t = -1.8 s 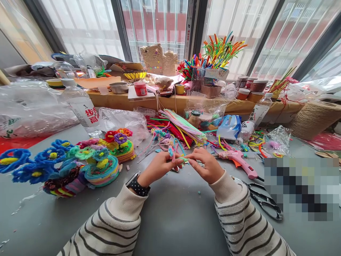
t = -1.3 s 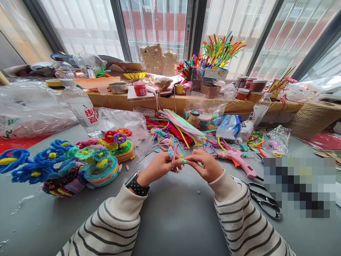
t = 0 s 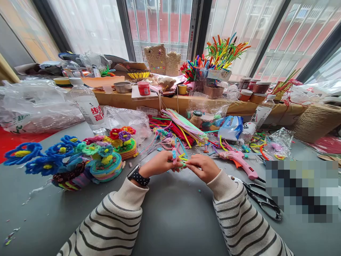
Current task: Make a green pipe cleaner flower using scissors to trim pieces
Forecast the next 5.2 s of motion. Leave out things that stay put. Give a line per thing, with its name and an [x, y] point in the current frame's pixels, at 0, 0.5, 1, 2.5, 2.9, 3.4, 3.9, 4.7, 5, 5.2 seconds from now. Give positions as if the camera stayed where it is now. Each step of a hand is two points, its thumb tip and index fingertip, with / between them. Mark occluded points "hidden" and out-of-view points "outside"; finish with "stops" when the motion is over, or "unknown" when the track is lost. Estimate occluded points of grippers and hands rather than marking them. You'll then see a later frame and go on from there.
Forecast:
pipe cleaner flower with green stems: [179, 161] [181, 163] [182, 164] [184, 165] [180, 157] [181, 159] [182, 161] [186, 159] stops
left hand: [184, 166]/[182, 170] [178, 162]/[178, 168] [182, 160]/[180, 166] [184, 160]/[183, 168] [179, 159]/[182, 163] [183, 155]/[185, 159] [186, 158]/[188, 164] [191, 163]/[191, 171] [193, 165]/[195, 175] [192, 168]/[189, 172]
right hand: [186, 166]/[184, 168] [186, 164]/[183, 168] [187, 163]/[183, 166] [189, 161]/[191, 172] [192, 154]/[190, 152] [189, 156]/[187, 154] [189, 156]/[192, 159] [187, 157]/[190, 164] [188, 155]/[190, 164] [187, 158]/[188, 166]

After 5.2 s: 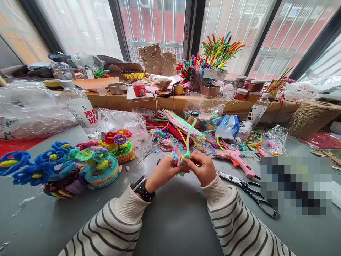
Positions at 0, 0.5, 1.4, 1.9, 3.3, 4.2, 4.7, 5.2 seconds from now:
left hand: [190, 169]/[187, 174] [191, 163]/[189, 176] [189, 166]/[190, 171] [184, 160]/[183, 165] [186, 159]/[186, 165] [185, 159]/[184, 164] stops
right hand: [185, 160]/[186, 167] [191, 153]/[184, 154] [191, 153]/[193, 159] [187, 157]/[190, 161] [187, 157]/[185, 159] [187, 158]/[183, 157] [187, 158]/[184, 157] [187, 158]/[185, 162]

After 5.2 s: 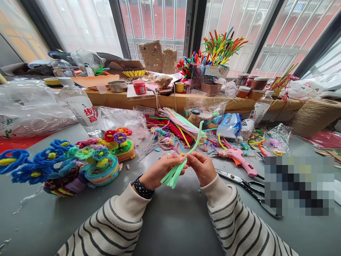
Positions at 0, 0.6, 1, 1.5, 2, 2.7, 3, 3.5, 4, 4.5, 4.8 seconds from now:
pipe cleaner flower with green stems: [182, 162] [182, 163] [183, 162] [182, 164] [182, 165] [182, 165] [184, 165] [185, 162] [187, 157] [184, 157] [183, 158]
left hand: [184, 159]/[185, 163] [185, 163]/[181, 166] [185, 161]/[181, 164] [185, 164]/[183, 168] [186, 165]/[183, 169] [187, 169]/[184, 171] [187, 164]/[185, 170] [190, 164]/[188, 171] [186, 158]/[187, 170] [186, 161]/[186, 162] [185, 162]/[186, 171]
right hand: [188, 156]/[186, 160] [186, 158]/[184, 161] [188, 156]/[185, 163] [189, 158]/[186, 164] [188, 161]/[187, 166] [189, 163]/[186, 165] [189, 160]/[188, 163] [191, 155]/[191, 158] [204, 145]/[203, 147] [193, 152]/[192, 154] [191, 155]/[189, 154]

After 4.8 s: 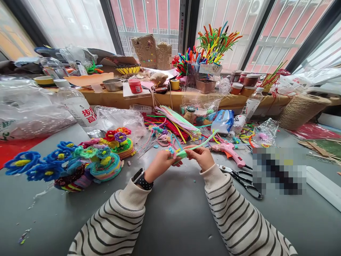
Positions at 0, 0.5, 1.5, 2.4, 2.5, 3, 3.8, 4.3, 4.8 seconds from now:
pipe cleaner flower with green stems: [180, 154] [179, 155] [181, 152] [175, 144] [174, 141] [169, 138] [171, 138] [175, 142] [177, 146]
black-handled scissors: [237, 176] [237, 176] [237, 176] [237, 176] [234, 175] [233, 175] [214, 182] [203, 182] [198, 180]
left hand: [181, 157]/[182, 165] [182, 161]/[179, 169] [179, 155]/[179, 166] [174, 147]/[174, 150] [171, 145]/[171, 145] [168, 141]/[169, 142] [168, 141]/[169, 141] [172, 144]/[172, 146] [179, 148]/[179, 152]
right hand: [186, 151]/[185, 150] [182, 156]/[182, 154] [188, 146]/[188, 149] [213, 152]/[212, 152] [232, 168]/[231, 166] [253, 189]/[246, 183] [224, 204]/[217, 198] [211, 200]/[206, 195] [206, 199]/[199, 193]

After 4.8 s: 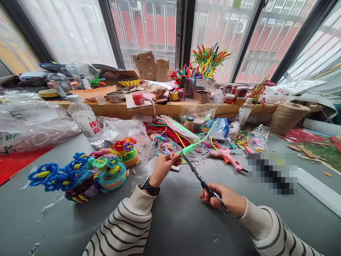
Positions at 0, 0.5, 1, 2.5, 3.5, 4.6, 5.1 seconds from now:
black-handled scissors: [203, 183] [203, 184] [202, 184] [199, 184] [198, 182] stops
left hand: [182, 156]/[182, 159] [182, 157]/[180, 166] [182, 156]/[180, 166] [181, 159]/[175, 167] stops
right hand: [210, 201]/[203, 198] [213, 205]/[202, 196] [211, 205]/[201, 195] [210, 203]/[203, 199] [210, 197]/[200, 197] [205, 199]/[205, 199] [202, 199]/[196, 197]

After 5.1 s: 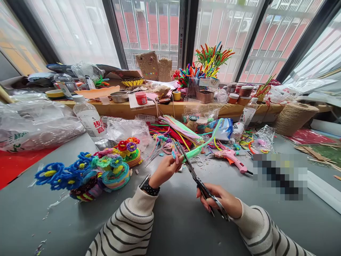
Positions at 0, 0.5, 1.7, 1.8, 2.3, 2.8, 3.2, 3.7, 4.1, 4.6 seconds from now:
pipe cleaner flower with green stems: [180, 157] [180, 157] [169, 150] [168, 150] [171, 153] [182, 163] [179, 165] [182, 165] [181, 164] [179, 160]
black-handled scissors: [200, 184] [200, 185] [212, 180] [214, 182] [210, 181] [211, 183] [212, 184] [214, 187] stops
left hand: [183, 158]/[178, 169] [184, 159]/[178, 170] [177, 151]/[176, 158] [177, 150]/[176, 156] [180, 154]/[178, 158] [187, 166]/[184, 174] [188, 170]/[186, 176] [188, 166]/[189, 175] [189, 167]/[188, 175] [186, 160]/[190, 169]
right hand: [206, 201]/[200, 198] [206, 203]/[204, 200] [214, 197]/[219, 193] [219, 198]/[223, 195] [221, 192]/[216, 185] [185, 173]/[182, 160] [187, 172]/[185, 168] [190, 169]/[188, 168] [189, 169]/[185, 166] [237, 141]/[236, 138]

